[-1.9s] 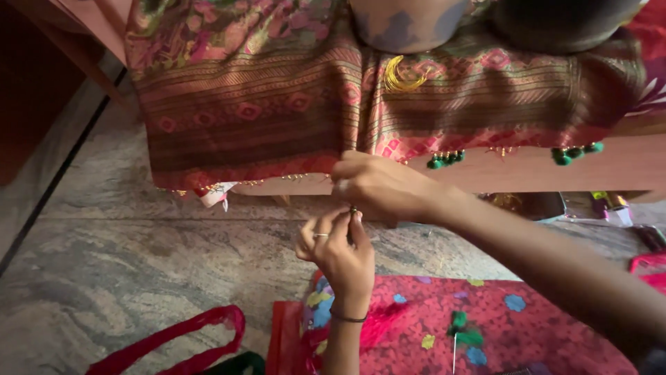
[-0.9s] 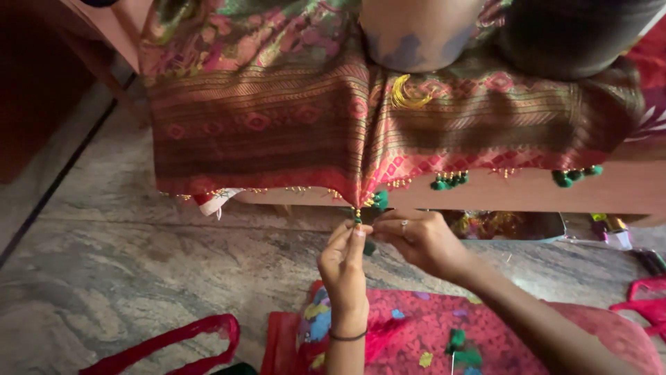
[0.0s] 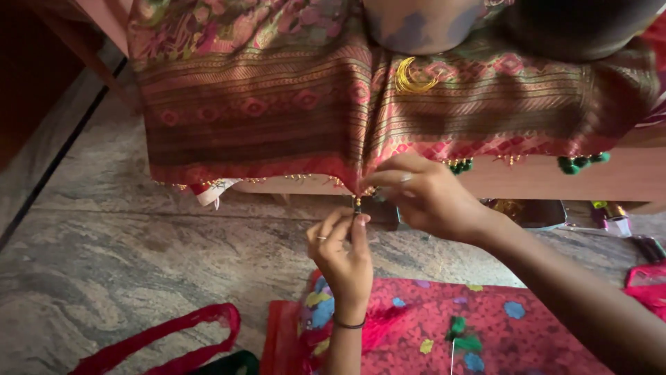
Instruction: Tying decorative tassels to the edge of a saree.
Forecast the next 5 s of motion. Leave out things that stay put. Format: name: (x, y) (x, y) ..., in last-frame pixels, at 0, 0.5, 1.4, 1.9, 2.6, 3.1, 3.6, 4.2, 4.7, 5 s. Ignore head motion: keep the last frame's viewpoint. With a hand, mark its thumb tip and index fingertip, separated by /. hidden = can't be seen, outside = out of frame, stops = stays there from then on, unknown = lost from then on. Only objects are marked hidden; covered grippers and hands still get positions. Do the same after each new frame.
green silk thread bundle: (358, 214) (361, 233) (365, 211) (373, 212) (379, 214) (378, 218) (389, 228) (387, 216) (385, 219) (391, 217)
gold thread strand: (361, 205) (375, 213) (374, 215) (374, 208) (378, 205) (375, 210) (388, 213) (384, 209) (386, 208) (390, 204)
left hand: (361, 220)/(362, 217) (358, 220)/(371, 224) (365, 214)/(370, 219) (375, 215)/(376, 223) (383, 226)/(372, 194) (368, 216)/(366, 207) (381, 216)/(384, 207) (381, 208)/(378, 209) (377, 201)/(377, 204) (385, 208)/(383, 203)
right hand: (385, 206)/(366, 190) (392, 214)/(387, 209) (398, 223)/(391, 214) (384, 210)/(377, 210) (383, 201)/(379, 206) (391, 202)/(382, 205) (392, 215)/(396, 208) (391, 215)/(392, 199) (396, 216)/(398, 217) (399, 204)/(399, 197)

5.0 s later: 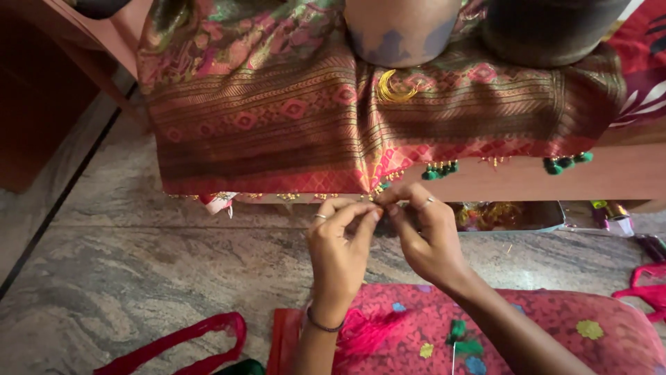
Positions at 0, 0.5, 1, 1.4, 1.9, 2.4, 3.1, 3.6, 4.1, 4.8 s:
black-handled scissors: hidden hidden hidden hidden hidden hidden hidden (524, 347) (455, 293) (470, 297)
green silk thread bundle: (383, 221) (360, 221) (369, 223) (373, 213) (376, 212) (370, 220) (349, 205) (347, 207) (347, 207) (353, 211)
gold thread strand: (381, 208) (367, 200) (367, 206) (371, 201) (370, 196) (367, 199) (351, 204) (336, 206) (344, 215) (345, 209)
left hand: (376, 212)/(374, 207) (368, 206)/(361, 199) (361, 204)/(362, 203) (357, 202)/(356, 204) (353, 196)/(374, 206) (352, 192)/(352, 215) (362, 210)/(345, 211) (326, 216)/(330, 217) (335, 226)/(338, 226) (344, 213)/(342, 206)
right hand: (390, 208)/(388, 201) (381, 202)/(378, 193) (371, 216)/(374, 200) (385, 206)/(386, 203) (392, 188)/(387, 184) (382, 194)/(379, 190) outside outside/(540, 365) (482, 325)/(488, 334) (491, 329)/(490, 330)

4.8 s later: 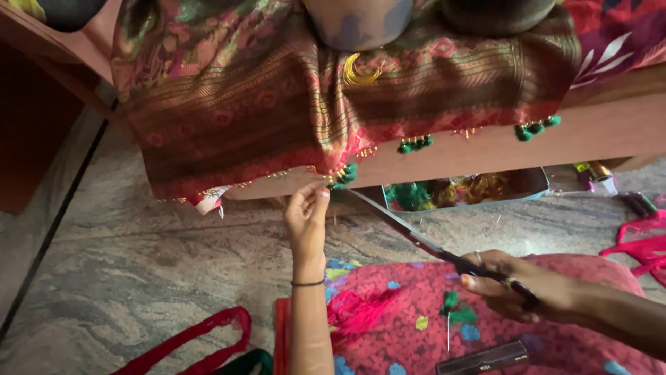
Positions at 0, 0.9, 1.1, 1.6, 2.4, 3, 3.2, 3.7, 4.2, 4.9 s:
black-handled scissors: (445, 255) (476, 232) (478, 211) (421, 194) (424, 196) (519, 339) outside hidden hidden hidden
green silk thread bundle: (331, 187) (354, 219) (346, 216) (354, 214) (360, 210) (361, 232) (386, 230) (433, 214) (420, 197) hidden
green thread bundle with needle: hidden hidden hidden hidden hidden hidden hidden (470, 248) (471, 238) (501, 256)
left hand: (323, 191)/(322, 185) (349, 198)/(362, 202) (345, 198)/(358, 201) (352, 199)/(363, 197) (358, 197)/(368, 200) (352, 216)/(361, 214) (378, 214)/(387, 212) (426, 197)/(432, 196) (429, 197)/(430, 199) (315, 195)/(321, 181)
right hand: (465, 281)/(467, 284) (500, 274)/(518, 248) (501, 257)/(529, 237) (446, 240)/(461, 197) (444, 240)/(463, 206) (559, 363)/(571, 364) outside (462, 252)/(462, 260) (488, 254)/(488, 259) (510, 276)/(514, 263)

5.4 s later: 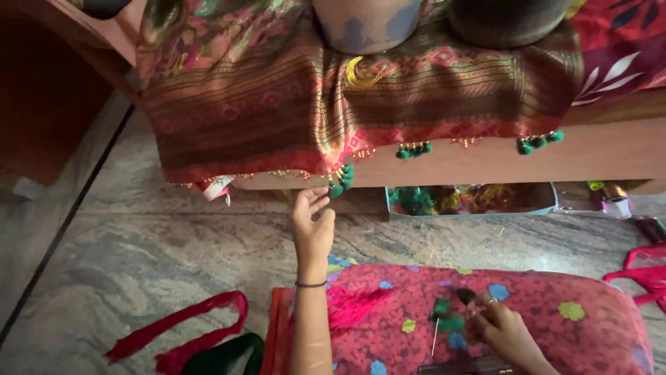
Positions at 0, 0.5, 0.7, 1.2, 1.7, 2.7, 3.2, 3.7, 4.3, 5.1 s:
green thread bundle with needle: (467, 297) (464, 302) (466, 305) (390, 249) (345, 183) (345, 184) (347, 187) (345, 190) (351, 209) (353, 203)
left hand: (326, 203)/(324, 191) (337, 189)/(343, 183) (331, 184)/(337, 178) (325, 188)/(327, 186) (337, 192)/(336, 189) (337, 188)/(330, 184) (341, 191)/(334, 186) (344, 193)/(336, 190) (352, 196)/(363, 178) (341, 184)/(351, 174)
right hand: (471, 312)/(471, 310) (469, 320)/(468, 310) (473, 311)/(468, 303) (383, 232)/(378, 222) (350, 183)/(348, 177) (355, 182)/(351, 176) (357, 182)/(354, 178) (352, 192)/(352, 180) (357, 186)/(359, 178) (336, 169)/(324, 158)

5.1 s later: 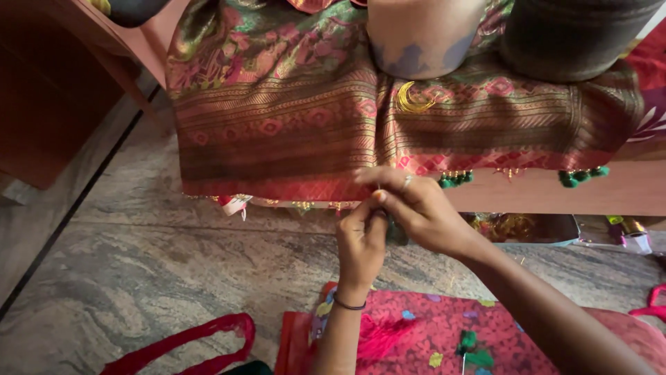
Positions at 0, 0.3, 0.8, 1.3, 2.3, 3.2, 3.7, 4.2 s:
green thread bundle with needle: (394, 229) (395, 229) (392, 230) (387, 225) (389, 216) (375, 208) (388, 217) (397, 228)
left hand: (378, 208)/(387, 198) (376, 208)/(381, 216) (376, 211)/(381, 205) (376, 203)/(389, 205) (378, 201)/(388, 187) (374, 204)/(380, 182) (383, 210)/(372, 211) (389, 221)/(380, 224)
right hand: (380, 193)/(366, 182) (383, 199)/(365, 203) (389, 195)/(375, 197) (391, 196)/(376, 200) (390, 177)/(378, 172) (414, 187)/(400, 182) (397, 290)/(380, 266) (418, 293)/(399, 273)

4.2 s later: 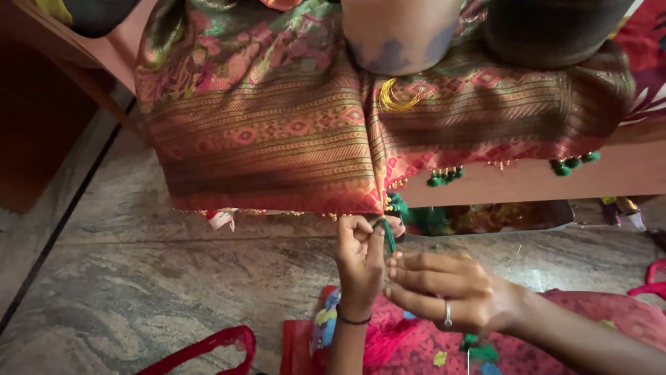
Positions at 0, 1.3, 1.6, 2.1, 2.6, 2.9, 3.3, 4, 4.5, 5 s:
green thread bundle with needle: (388, 234) (380, 222) (392, 221) (395, 220) (394, 223) (394, 224) (391, 231) (397, 221) (392, 227) (389, 223)
left hand: (380, 226)/(371, 229) (369, 231)/(361, 225) (379, 210)/(398, 209) (383, 218)/(383, 212) (382, 215)/(380, 204) (387, 221)/(397, 211) (381, 226)/(393, 234) (386, 213)/(400, 210) stops
right hand: (413, 303)/(392, 285) (389, 218)/(378, 224) (398, 231)/(387, 237) (427, 241)/(417, 255) (415, 264)/(407, 274) (410, 266)/(404, 264) (385, 212)/(377, 221) (399, 228)/(386, 232) (412, 282)/(401, 258) outside/(481, 364)

